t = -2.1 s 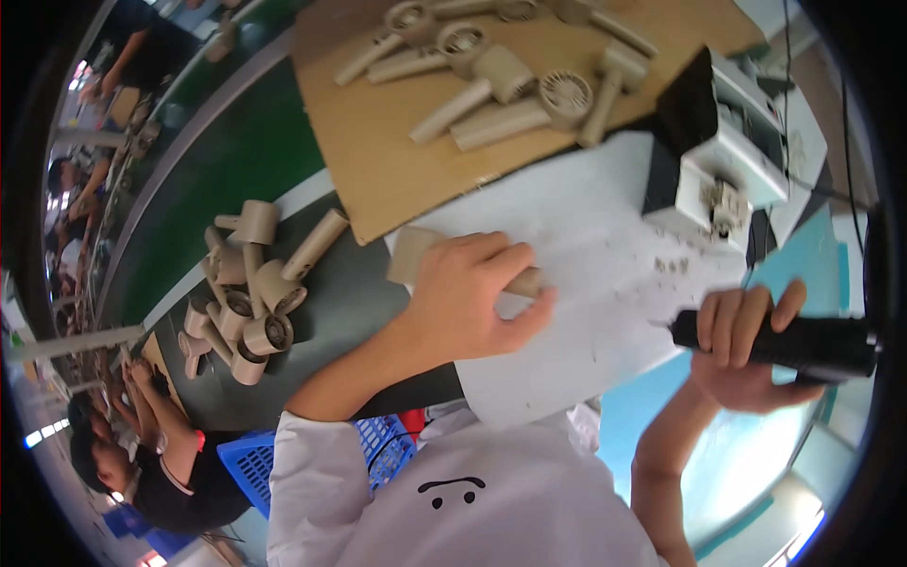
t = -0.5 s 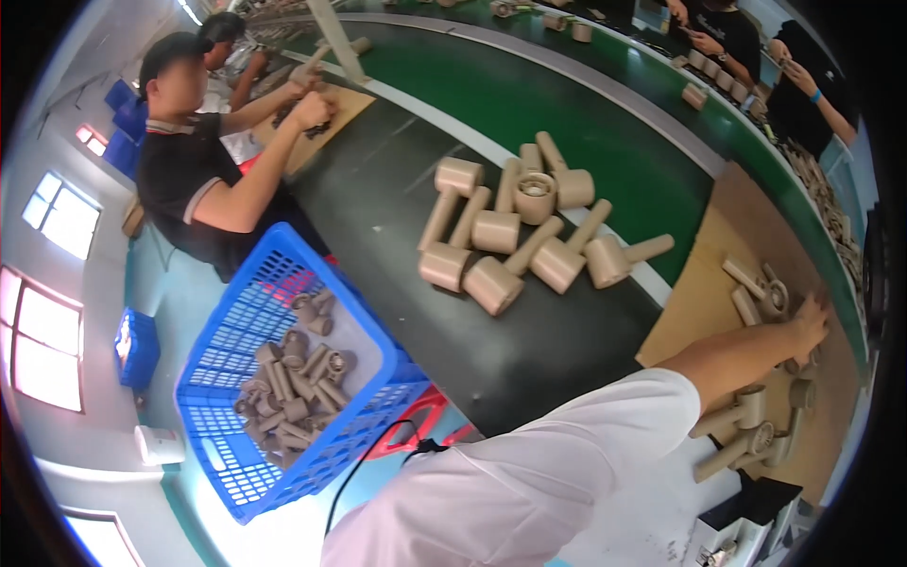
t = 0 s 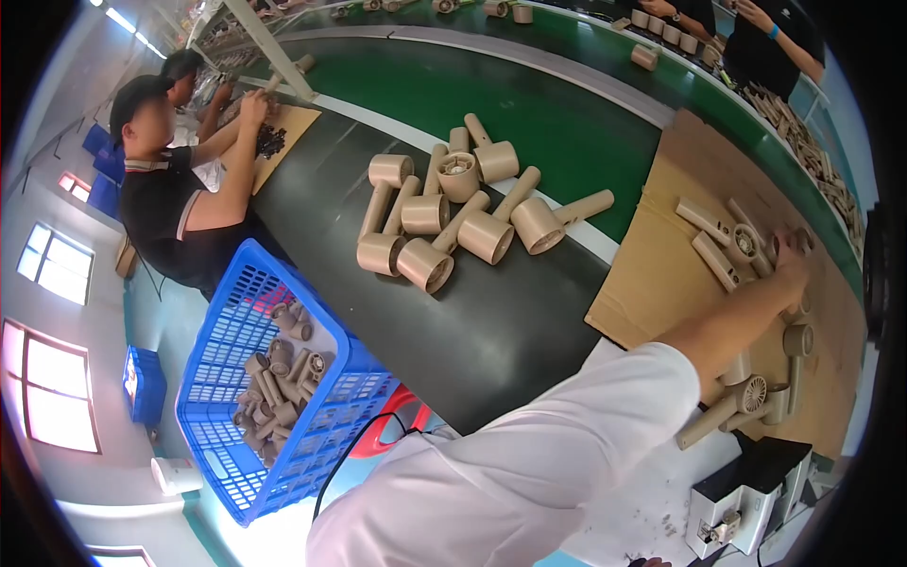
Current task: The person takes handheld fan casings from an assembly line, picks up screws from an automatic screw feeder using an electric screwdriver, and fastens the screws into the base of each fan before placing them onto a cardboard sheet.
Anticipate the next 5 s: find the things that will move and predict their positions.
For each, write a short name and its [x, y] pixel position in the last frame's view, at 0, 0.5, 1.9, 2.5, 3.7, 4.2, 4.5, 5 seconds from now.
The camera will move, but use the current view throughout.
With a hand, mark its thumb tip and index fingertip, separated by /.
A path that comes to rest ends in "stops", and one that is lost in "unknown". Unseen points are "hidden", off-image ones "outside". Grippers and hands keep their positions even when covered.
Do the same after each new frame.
black electric screwdriver: hidden outside outside hidden outside outside outside [749, 566]
beige handheld fan: [720, 266] [720, 266] [646, 374] [660, 439] [652, 468] [649, 468] [646, 474] [653, 477]
left hand: [784, 310]/[795, 272] [727, 346]/[752, 320] [679, 389]/[680, 380] [674, 481]/[687, 465] [649, 515]/[669, 495] [642, 507]/[665, 498] [636, 510]/[658, 499] [641, 519]/[656, 500]

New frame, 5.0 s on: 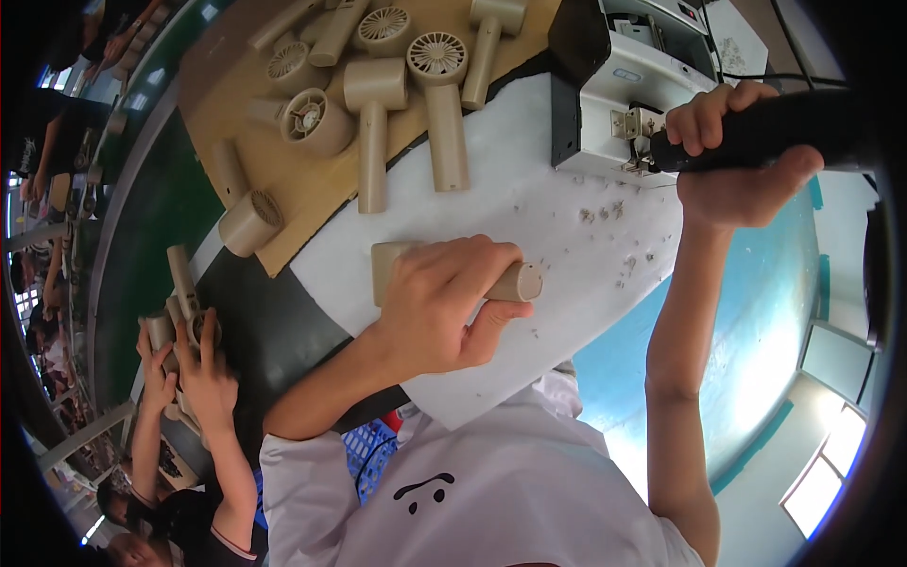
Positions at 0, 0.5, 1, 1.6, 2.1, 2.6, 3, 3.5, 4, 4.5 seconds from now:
black electric screwdriver: [758, 135] [763, 146] [755, 214] [765, 147] [719, 291] [687, 284] [783, 195] [743, 112] [708, 305] [678, 313]
beige handheld fan: [451, 276] [445, 286] [438, 291] [442, 284] [437, 280] [418, 287] [261, 291] [154, 293] stops
beige handheld fan: [244, 207] [244, 207] [244, 207] [244, 207] [244, 207] [244, 207] [244, 207] [242, 229] [430, 288] [417, 293]
left hand: [529, 298]/[510, 267] [523, 298]/[507, 267] [521, 290]/[505, 261] [517, 289]/[502, 261] [511, 288]/[500, 260] [500, 289]/[500, 262] [181, 223]/[182, 237] [234, 171]/[229, 187] [500, 311]/[489, 274] [491, 302]/[488, 271]
right hand: [822, 189]/[733, 100] [827, 202]/[735, 104] [824, 274]/[746, 186] [821, 200]/[736, 106] [827, 389]/[787, 287] [799, 389]/[745, 278] [847, 284]/[792, 174] [819, 144]/[722, 77] [812, 414]/[784, 319] [785, 429]/[741, 324]

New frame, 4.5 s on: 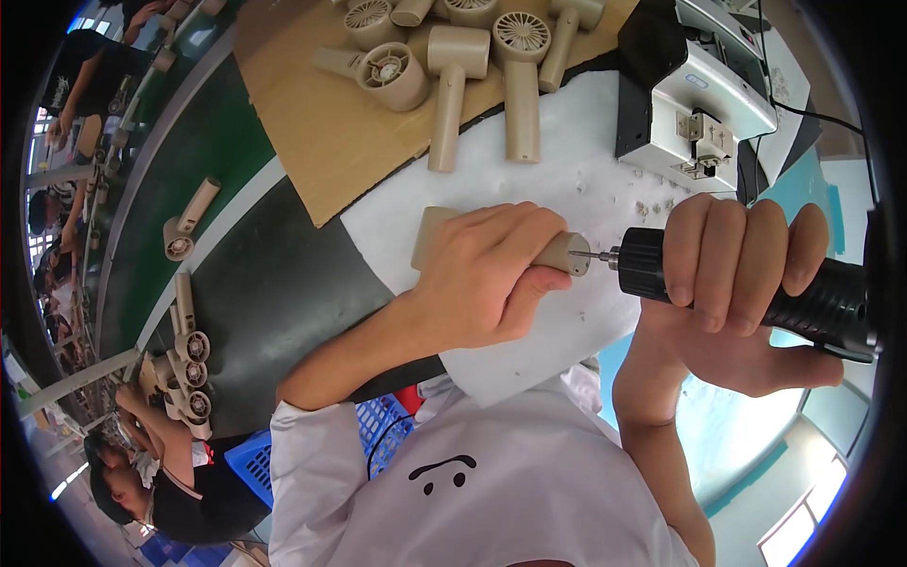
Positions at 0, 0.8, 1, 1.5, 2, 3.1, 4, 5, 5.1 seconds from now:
black electric screwdriver: [744, 283] [787, 135] [770, 243] [742, 258] [811, 177] [791, 183] [750, 260] [780, 121] [776, 120]
beige handheld fan: [493, 245] [504, 224] [497, 229] [498, 239] [248, 190] stops
beige handheld fan: [453, 82] [453, 82] [453, 82] [453, 82] [453, 82] [505, 233] [518, 248] [519, 224] [518, 223]
left hand: [554, 271]/[557, 240] [554, 258]/[543, 228] [560, 262]/[544, 231] [565, 263]/[549, 233] [380, 141]/[344, 156] [558, 244]/[548, 214] [582, 262]/[582, 233] [581, 248]/[562, 215] [581, 247]/[562, 214]
right hand: [825, 402]/[797, 293] [842, 170]/[767, 113] [848, 309]/[796, 224] [826, 351]/[780, 254] [861, 256]/[806, 145] [864, 255]/[807, 165] [835, 351]/[801, 254] [833, 150]/[758, 93] [830, 147]/[755, 95]

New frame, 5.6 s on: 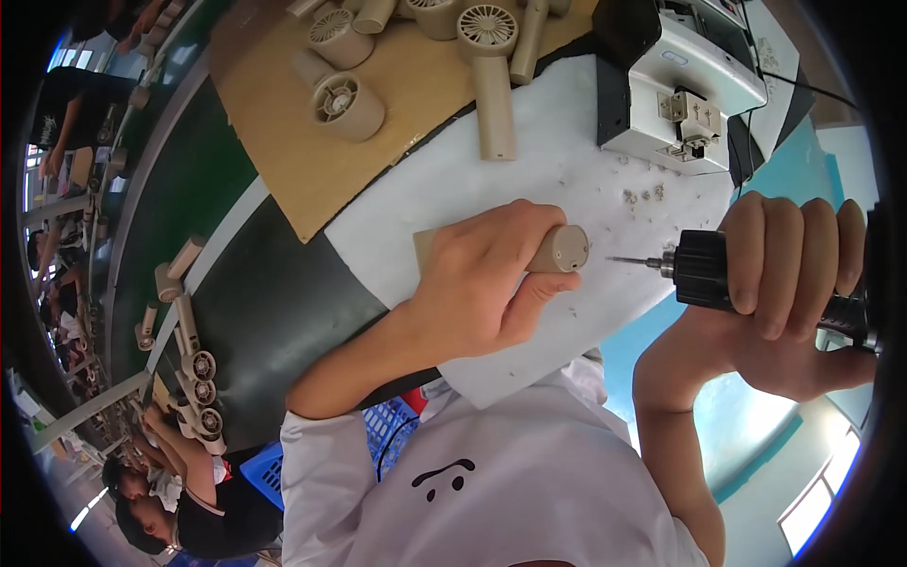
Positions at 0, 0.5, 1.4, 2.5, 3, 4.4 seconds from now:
black electric screwdriver: [772, 283] [743, 255] [789, 225] [774, 263] [733, 289] [746, 281]
beige handheld fan: [496, 252] [491, 252] [350, 235] [256, 222] stops
beige handheld fan: [490, 67] [490, 67] [490, 67] [487, 247] [482, 254] [488, 262]
left hand: [560, 264]/[558, 231] [557, 264]/[552, 233] [427, 212]/[412, 198] [558, 269]/[554, 229] [558, 269]/[552, 231] [557, 267]/[561, 233]

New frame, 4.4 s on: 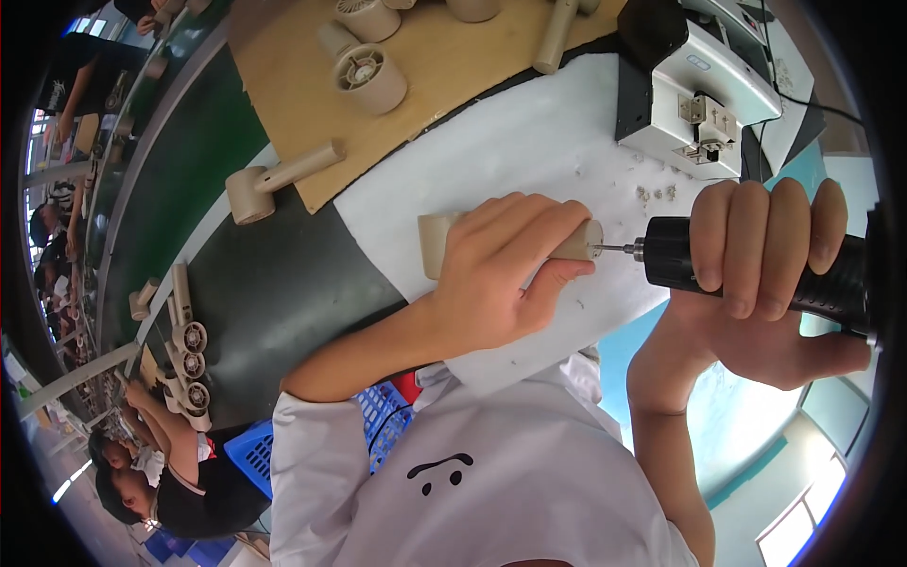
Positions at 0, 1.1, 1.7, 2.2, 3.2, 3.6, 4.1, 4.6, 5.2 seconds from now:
black electric screwdriver: [758, 266] [824, 168] [777, 233] [744, 249] [816, 253] [835, 162] [797, 274] [754, 328] [835, 183]
beige handheld fan: [503, 242] [466, 221] [493, 231] [476, 242] [289, 219] [239, 284] stops
beige handheld fan: [364, 72] [364, 72] [364, 72] [364, 72] [364, 72] [351, 75] [486, 243] [493, 260] [466, 224]
left hand: [570, 253]/[577, 218] [543, 229]/[537, 192] [566, 244]/[564, 205] [554, 252]/[550, 216] [366, 170]/[357, 163] [330, 36]/[329, 59] [553, 269]/[542, 228] [571, 295]/[558, 257] [544, 238]/[528, 203]

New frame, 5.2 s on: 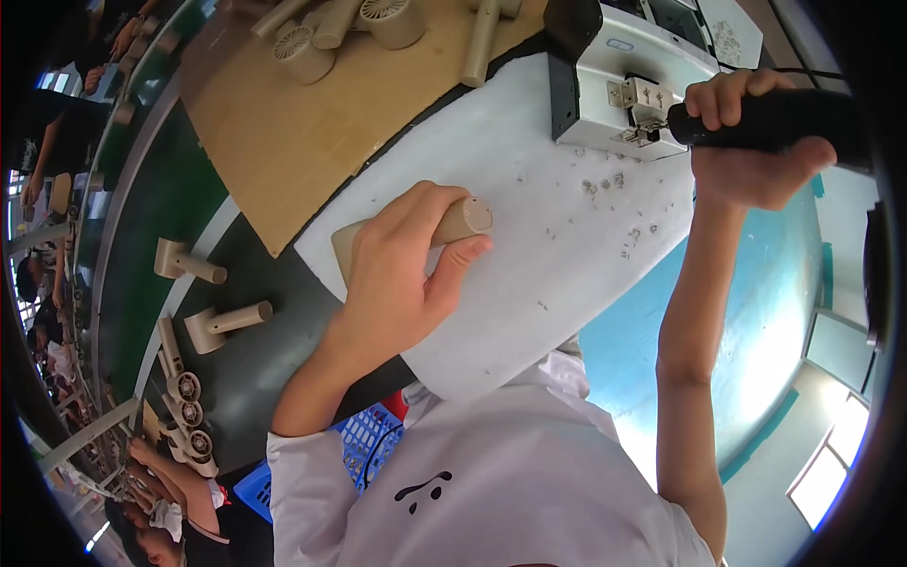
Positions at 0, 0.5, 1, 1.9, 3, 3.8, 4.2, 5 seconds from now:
black electric screwdriver: [765, 120] [728, 85] [720, 82] [687, 247] [728, 79] [711, 224] [731, 84] [694, 169]
beige handheld fan: [411, 237] [424, 237] [416, 240] [438, 260] [181, 245] stops
beige handheld fan: [483, 28] [483, 28] [483, 28] [483, 28] [393, 58] [462, 222] [445, 211] [441, 216]
left hand: [486, 239]/[466, 210] [493, 243]/[475, 215] [492, 246]/[474, 218] [510, 269]/[502, 241] [401, 52]/[397, 24] [537, 232]/[518, 199] [513, 215]/[491, 192] [512, 222]/[488, 196]
right hand: [834, 196]/[756, 92] [790, 109]/[699, 52] [805, 132]/[712, 59] [810, 353]/[742, 246] [792, 97]/[702, 56] [818, 330]/[759, 219] [806, 133]/[709, 58] [825, 243]/[731, 135]

